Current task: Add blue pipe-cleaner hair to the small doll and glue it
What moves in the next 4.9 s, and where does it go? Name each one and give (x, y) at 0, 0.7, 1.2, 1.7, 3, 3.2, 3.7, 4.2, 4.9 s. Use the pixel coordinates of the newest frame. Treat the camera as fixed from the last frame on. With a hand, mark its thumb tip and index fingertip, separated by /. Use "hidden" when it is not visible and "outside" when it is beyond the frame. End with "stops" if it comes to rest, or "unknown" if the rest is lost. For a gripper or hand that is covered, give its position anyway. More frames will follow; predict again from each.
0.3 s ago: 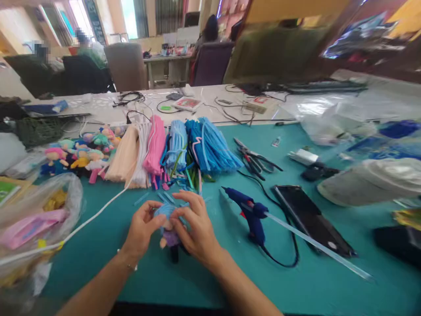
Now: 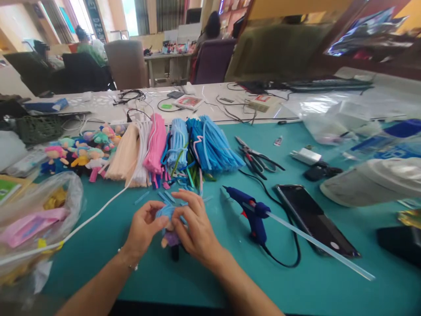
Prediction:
small doll with blue hair: (170, 231) (172, 224) (172, 224) (174, 224) (172, 217) (167, 219) (142, 207) (139, 210) (165, 214)
short light blue pipe-cleaner piece: hidden hidden hidden hidden hidden hidden (182, 219) (180, 215) (189, 204)
left hand: (168, 216)/(163, 208) (165, 211)/(164, 201) (168, 218)/(164, 206) (171, 221)/(165, 208) (164, 216)/(165, 197) (162, 209)/(159, 195) (134, 193)/(142, 188) (129, 196)/(138, 194) (165, 213)/(155, 195)
right hand: (177, 215)/(172, 222) (171, 214)/(172, 200) (174, 214)/(171, 203) (176, 213)/(171, 202) (170, 215)/(174, 199) (176, 213)/(176, 192) (222, 183)/(216, 184) (181, 215)/(182, 218) (191, 198)/(188, 194)

